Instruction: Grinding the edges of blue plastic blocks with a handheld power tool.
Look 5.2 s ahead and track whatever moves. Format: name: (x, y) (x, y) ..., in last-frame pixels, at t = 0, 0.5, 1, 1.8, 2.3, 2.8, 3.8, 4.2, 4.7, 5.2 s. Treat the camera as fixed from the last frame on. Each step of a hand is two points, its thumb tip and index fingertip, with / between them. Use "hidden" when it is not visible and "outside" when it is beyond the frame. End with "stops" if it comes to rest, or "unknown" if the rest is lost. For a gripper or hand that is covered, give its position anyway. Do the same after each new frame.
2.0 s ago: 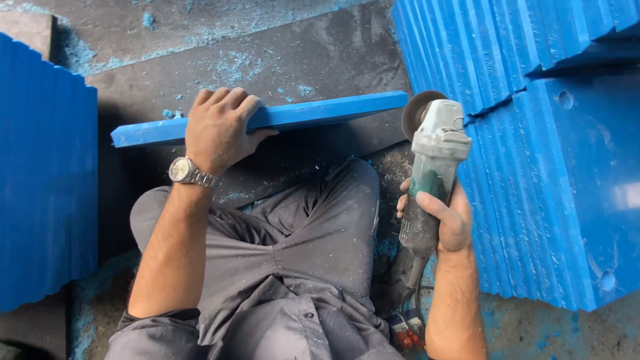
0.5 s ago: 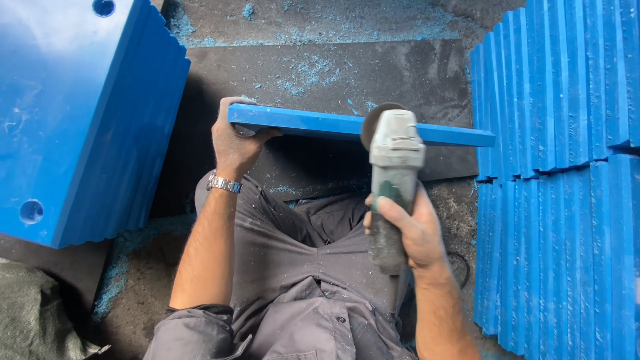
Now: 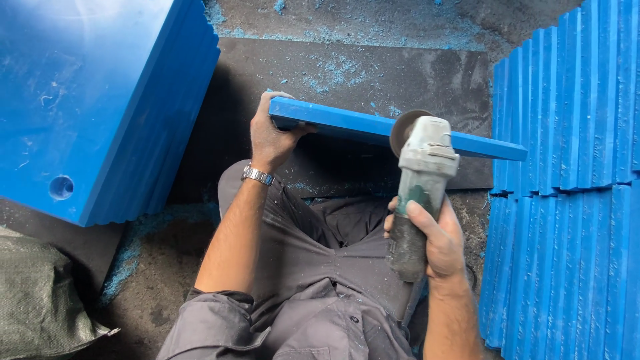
blue plastic slab: (390, 130) (394, 134) (395, 135) (396, 135) (384, 139) (379, 138) (430, 100) (444, 126) (424, 141) (430, 144)
angle grinder: (422, 190) (315, 168) (327, 170) (317, 178) (422, 203) (548, 264) (534, 285) (549, 281) (561, 263) (462, 246)
left hand: (312, 125)/(288, 102) (304, 119)/(281, 96) (307, 123)/(282, 96) (308, 126)/(284, 100) (308, 133)/(288, 108) (299, 131)/(288, 107) (519, 127)/(549, 110) (470, 148)/(489, 110) (365, 133)/(342, 99) (364, 137)/(348, 110)
right hand: (406, 207)/(404, 189) (304, 190)/(314, 168) (320, 186)/(327, 165) (315, 193)/(315, 176) (418, 215)/(407, 202) (555, 268)/(529, 254) (531, 295)/(512, 275) (545, 306)/(531, 263) (560, 284)/(544, 245) (463, 277)/(446, 235)

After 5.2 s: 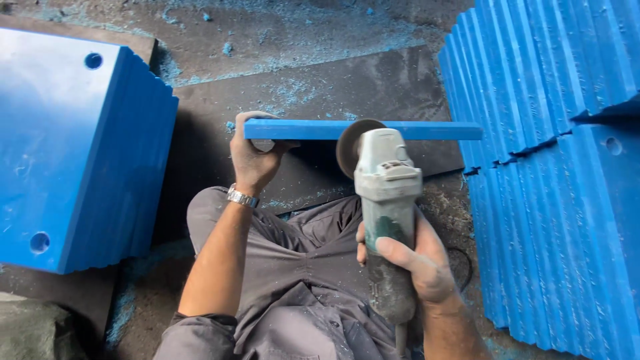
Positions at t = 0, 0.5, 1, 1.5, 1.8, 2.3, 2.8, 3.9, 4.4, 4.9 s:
blue plastic slab: (355, 130) (359, 124) (357, 129) (366, 93) (309, 109) (339, 124) (339, 130) stops
angle grinder: (388, 215) (302, 201) (515, 205) (505, 243) (503, 244) (509, 234) (486, 211) (501, 172) (497, 170) (493, 170)
left hand: (294, 139)/(268, 118) (285, 133)/(266, 115) (297, 141)/(271, 118) (327, 83)/(298, 56) (413, 72)/(415, 35) (430, 122)/(435, 107) (325, 143)/(294, 127) (321, 148)/(291, 133) stops
right hand: (388, 243)/(377, 209) (293, 223)/(295, 197) (515, 208)/(489, 199) (509, 244)/(488, 238) (510, 245)/(494, 231) (510, 247)/(500, 219) (480, 224)/(470, 203) (493, 176)/(491, 158) (489, 176)/(486, 159) (481, 175)/(479, 159)

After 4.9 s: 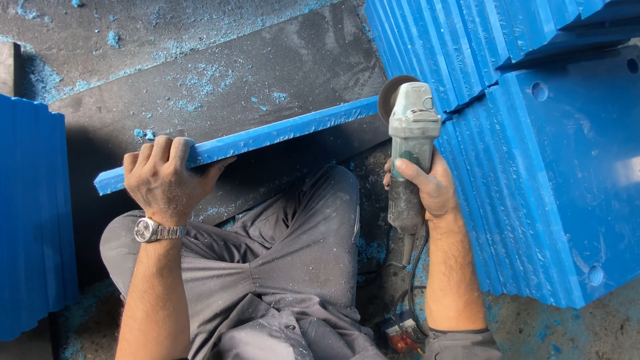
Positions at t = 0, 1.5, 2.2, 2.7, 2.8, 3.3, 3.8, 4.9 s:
angle grinder: (411, 155) (325, 185) (305, 179) (293, 188) (260, 194) (299, 188) (258, 200) (168, 222)
left hand: (230, 161)/(184, 156) (230, 159)/(181, 154) (200, 166)/(156, 156) (177, 170)/(128, 160) (178, 170)/(133, 160) (175, 171)/(139, 159) stops
right hand: (397, 165)/(399, 144) (316, 205)/(322, 178) (295, 199)/(304, 175) (279, 202)/(290, 176) (249, 214)/(261, 184) (285, 200)/(293, 179) (237, 222)/(249, 194) (154, 250)/(173, 211)

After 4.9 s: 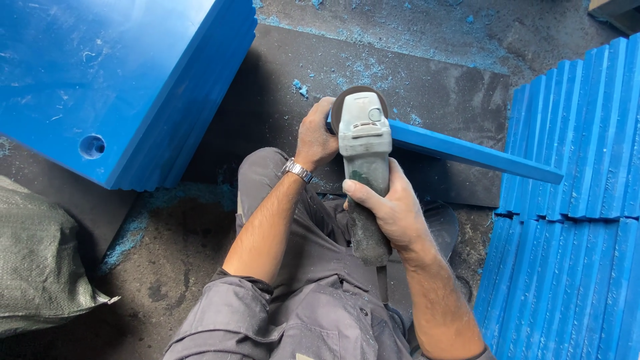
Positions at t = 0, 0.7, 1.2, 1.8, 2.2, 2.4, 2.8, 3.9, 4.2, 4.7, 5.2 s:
blue plastic slab: (440, 146) (444, 147) (439, 155) (415, 159) (457, 113) (474, 101) (472, 118) (464, 158) (463, 158) (464, 157) (468, 159)
angle grinder: (366, 172) (363, 189) (427, 213) (557, 290) (532, 299) (531, 300) (539, 300) (595, 286) (591, 283) (592, 280) (584, 277)
left hand: (355, 129)/(342, 104) (358, 134)/(342, 108) (351, 140)/(344, 116) (345, 144)/(338, 120) (416, 82)/(405, 53) (544, 84)/(570, 47) (555, 149)/(577, 136) (417, 156)/(392, 104) (415, 157)/(393, 108) (415, 155)/(392, 101) (419, 152)/(390, 103)
right hand: (351, 187)/(363, 165) (347, 198)/(354, 180) (422, 216)/(411, 204) (572, 285)/(546, 269) (544, 297)/(524, 281) (539, 301)/(521, 287) (544, 302)/(529, 283) (595, 294)/(577, 263) (589, 290)/(574, 260) (588, 285)/(570, 260) (578, 280)/(560, 259)

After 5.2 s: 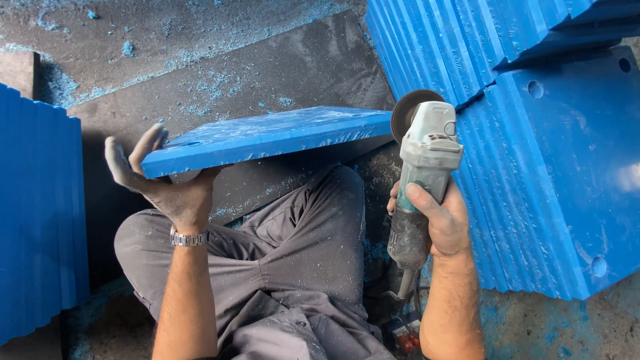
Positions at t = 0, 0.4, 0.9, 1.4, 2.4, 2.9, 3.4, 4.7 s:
angle grinder: (421, 180) (386, 189) (345, 193) (336, 195) (300, 213) (223, 221) (233, 224) (352, 220)
left hand: (230, 157)/(123, 152) (230, 158)/(163, 141) (230, 157)/(164, 140) (225, 157)/(164, 142) (209, 159)/(166, 144) (206, 156)/(163, 142) (209, 155)/(164, 140) (214, 165)/(182, 150)
right hand: (409, 190)/(403, 172) (371, 203)/(369, 184) (335, 211)/(339, 187) (321, 212)/(327, 187) (277, 234)/(286, 208) (208, 249)/(223, 207) (217, 248)/(231, 210) (344, 226)/(338, 211)

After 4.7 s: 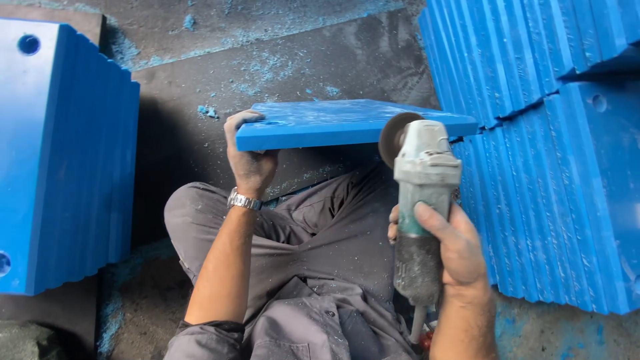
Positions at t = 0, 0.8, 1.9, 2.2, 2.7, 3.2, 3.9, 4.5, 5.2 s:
blue plastic slab: (348, 122) (350, 87) (308, 103) (327, 108) (324, 127) (327, 120) stops
angle grinder: (422, 205) (484, 228) (480, 222) (464, 216) (379, 204) (280, 221) (338, 184) (295, 194) (275, 205)
left hand: (278, 136)/(256, 116) (281, 90)/(260, 66) (388, 94)/(395, 68) (287, 118)/(265, 87) (250, 148)/(215, 131) (253, 149)/(216, 136) (252, 149)/(222, 136) (247, 149)/(221, 137) (246, 147)/(218, 135)
right hand: (418, 209)/(403, 196) (496, 221)/(474, 215) (485, 216)/(469, 207) (469, 211)/(453, 203) (381, 215)/(364, 200) (273, 237)/(271, 213) (328, 189)/(328, 174) (279, 211)/(284, 188) (265, 213)/(267, 197)

